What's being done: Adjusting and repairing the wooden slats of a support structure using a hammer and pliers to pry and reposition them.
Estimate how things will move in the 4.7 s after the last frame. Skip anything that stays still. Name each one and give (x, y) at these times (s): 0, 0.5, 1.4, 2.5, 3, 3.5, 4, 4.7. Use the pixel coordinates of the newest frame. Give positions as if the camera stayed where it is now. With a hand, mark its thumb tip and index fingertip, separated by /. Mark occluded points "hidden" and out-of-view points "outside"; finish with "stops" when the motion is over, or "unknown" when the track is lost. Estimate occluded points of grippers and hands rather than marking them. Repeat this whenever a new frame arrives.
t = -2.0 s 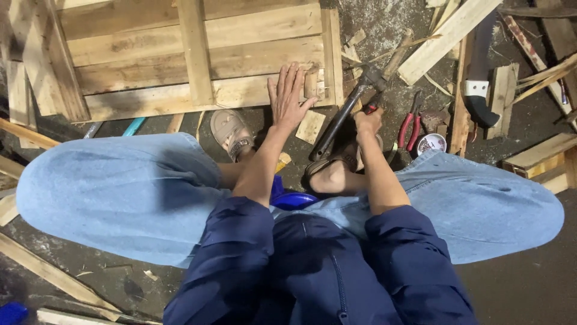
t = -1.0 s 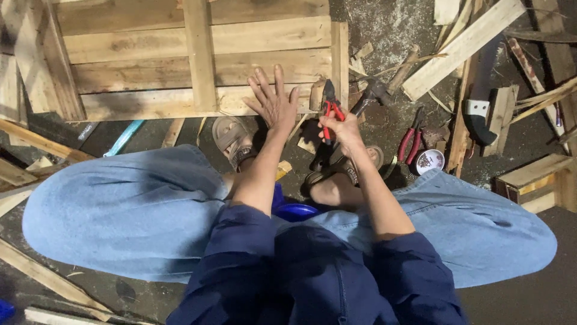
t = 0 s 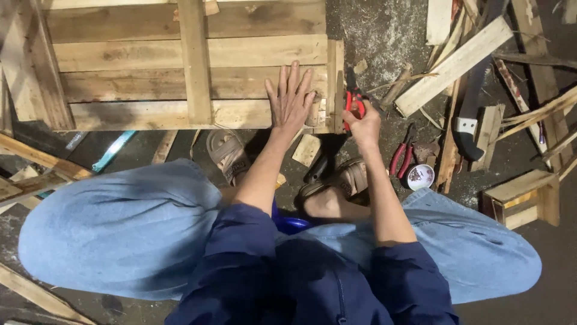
red-handled cutting pliers: (352, 97) (330, 74) (398, 127) stops
black-handled claw hammer: (337, 143) (337, 143) (337, 143) (357, 147) (370, 133) (349, 116) (344, 109) (375, 107)
wooden slat panel with cross battens: (195, 56) (195, 56) (196, 42) (197, 61) (193, 69) (194, 72) (196, 71) (192, 68)
left hand: (312, 91)/(307, 68) (294, 82)/(287, 59) (295, 84)/(289, 62) (310, 99)/(305, 75) (308, 100)/(301, 76) (307, 102)/(301, 78) (307, 103)/(301, 78) (312, 106)/(303, 87)
right hand: (343, 113)/(350, 106) (333, 93)/(338, 84) (337, 101)/(343, 100) (357, 131)/(368, 132) (364, 129)/(370, 130) (352, 111)/(341, 119) (339, 107)/(335, 112) (380, 103)/(368, 112)

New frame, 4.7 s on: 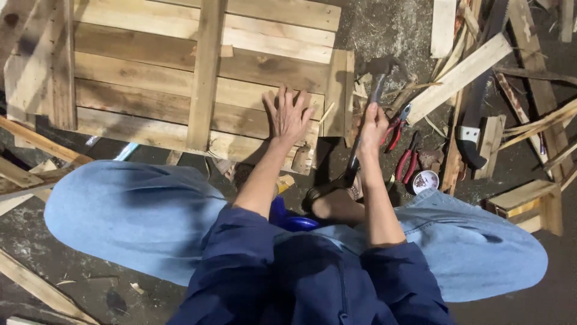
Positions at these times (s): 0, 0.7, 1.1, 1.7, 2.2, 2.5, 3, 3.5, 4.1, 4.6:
black-handled claw hammer: (371, 107) (365, 114) (354, 118) (324, 129) (340, 128) (345, 115) (356, 103) (353, 90) (340, 91) (347, 78)
wooden slat panel with cross battens: (204, 72) (207, 80) (202, 78) (203, 84) (204, 90) (202, 86) stops
left hand: (314, 108)/(306, 91) (323, 119)/(327, 98) (299, 98)/(296, 77) (300, 100)/(296, 77) (296, 102)/(296, 79) (298, 100)/(297, 79) (316, 88)/(311, 65) stops
right hand: (377, 104)/(365, 113) (368, 112)/(356, 120) (359, 121)/(347, 130) (324, 132)/(326, 132) (334, 134)/(336, 128) (350, 115)/(341, 125) (363, 99)/(350, 109) (348, 95)/(341, 100) (338, 95)/(341, 99) (343, 78)/(342, 87)

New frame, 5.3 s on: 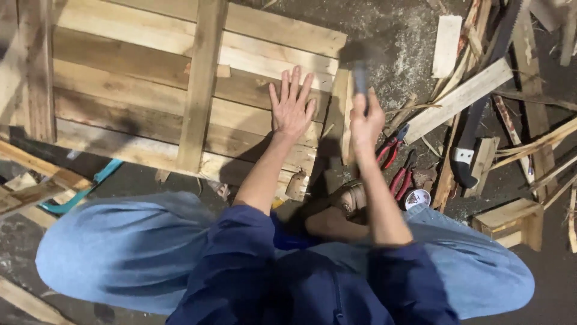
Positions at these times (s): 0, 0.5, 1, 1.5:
black-handled claw hammer: (361, 90) (341, 166) (329, 169) (318, 187)
left hand: (315, 99)/(311, 72) (316, 99)/(312, 73) (328, 115)/(325, 91) (331, 128)/(327, 102)
right hand: (352, 93)/(352, 96) (332, 158)/(339, 154) (315, 166)/(324, 164) (307, 186)/(314, 181)

